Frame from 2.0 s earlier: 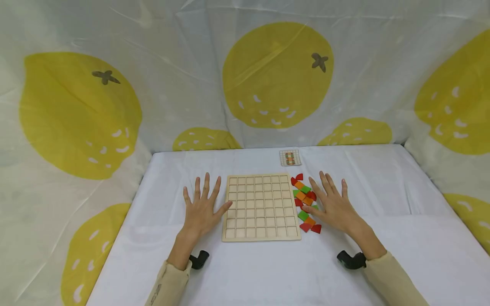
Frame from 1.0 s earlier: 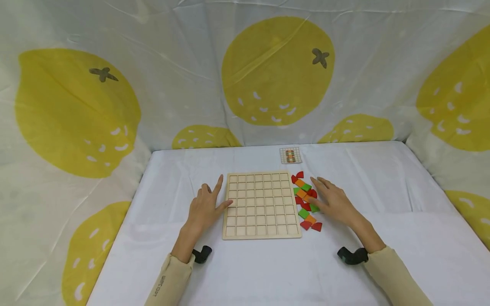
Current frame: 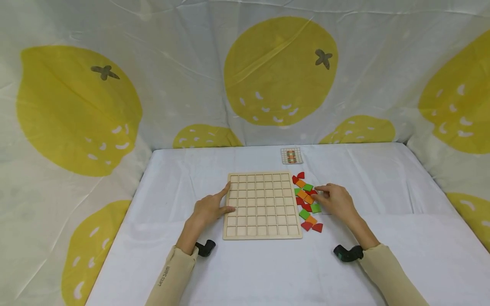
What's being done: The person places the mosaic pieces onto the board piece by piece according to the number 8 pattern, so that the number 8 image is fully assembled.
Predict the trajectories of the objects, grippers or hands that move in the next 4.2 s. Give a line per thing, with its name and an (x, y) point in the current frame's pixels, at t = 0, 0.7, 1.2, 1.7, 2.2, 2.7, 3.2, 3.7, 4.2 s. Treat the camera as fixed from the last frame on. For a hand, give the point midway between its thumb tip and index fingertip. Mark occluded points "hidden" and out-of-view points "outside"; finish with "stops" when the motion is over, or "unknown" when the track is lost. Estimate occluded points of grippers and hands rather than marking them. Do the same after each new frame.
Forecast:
red quarter-circle mosaic piece: (312, 193) (312, 192) (310, 191) (309, 191) (309, 190) (310, 189) (302, 187) (282, 184) (270, 184)
right hand: (309, 193) (307, 192) (305, 192) (304, 193) (303, 193) (307, 190) (299, 188) (279, 186) (266, 186)

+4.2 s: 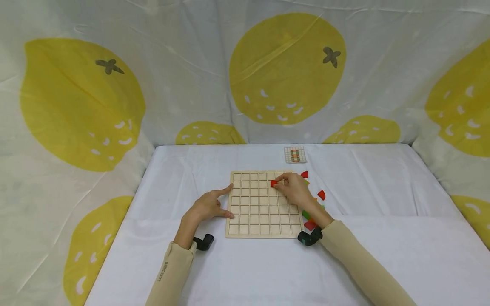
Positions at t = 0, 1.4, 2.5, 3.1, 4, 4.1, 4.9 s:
right hand: (269, 184) (273, 183) (301, 192) stops

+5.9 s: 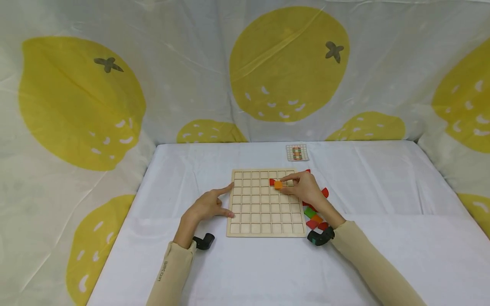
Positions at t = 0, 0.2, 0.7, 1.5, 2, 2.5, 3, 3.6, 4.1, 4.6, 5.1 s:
orange square mosaic piece: (279, 184) (273, 184) (267, 182) stops
right hand: (275, 186) (269, 185) (263, 182) (260, 182) (262, 181) (286, 183) (302, 185) (308, 179) (306, 171) (304, 172) (307, 175)

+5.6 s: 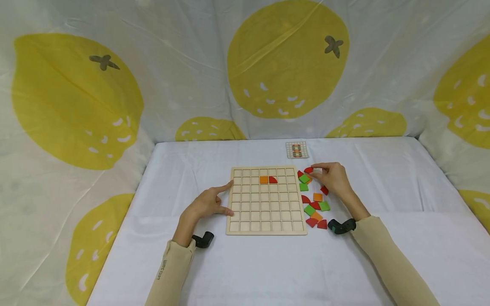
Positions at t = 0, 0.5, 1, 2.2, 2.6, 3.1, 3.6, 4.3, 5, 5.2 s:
red quarter-circle mosaic piece: (309, 170) (275, 175) (261, 180) (256, 180) stops
right hand: (305, 171) (272, 176) (257, 180) (252, 180) (251, 179) (252, 179) (275, 179) (299, 183) stops

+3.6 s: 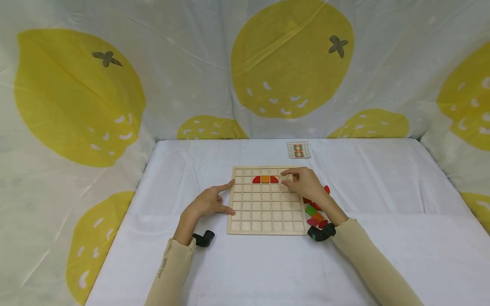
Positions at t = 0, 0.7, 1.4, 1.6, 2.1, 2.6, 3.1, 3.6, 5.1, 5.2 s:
green square mosaic piece: (306, 179) (306, 179) (305, 180) (305, 181) (305, 181) (305, 181) (305, 180) (292, 183) (275, 187) (275, 188)
right hand: (276, 179) (301, 184) (303, 181) (303, 182) (303, 182) (303, 182) (303, 180) (289, 184) (272, 188) (272, 187)

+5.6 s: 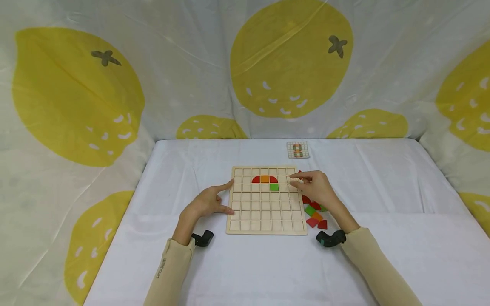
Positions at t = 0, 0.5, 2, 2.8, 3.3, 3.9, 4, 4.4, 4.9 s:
red quarter-circle mosaic piece: (325, 189) (325, 189) (323, 187) (318, 187) (318, 188) (316, 187) (314, 185) (289, 193) (278, 195)
right hand: (285, 181) (305, 179) (318, 186) (316, 186) (316, 189) (313, 188) (311, 187) (285, 195) (274, 197)

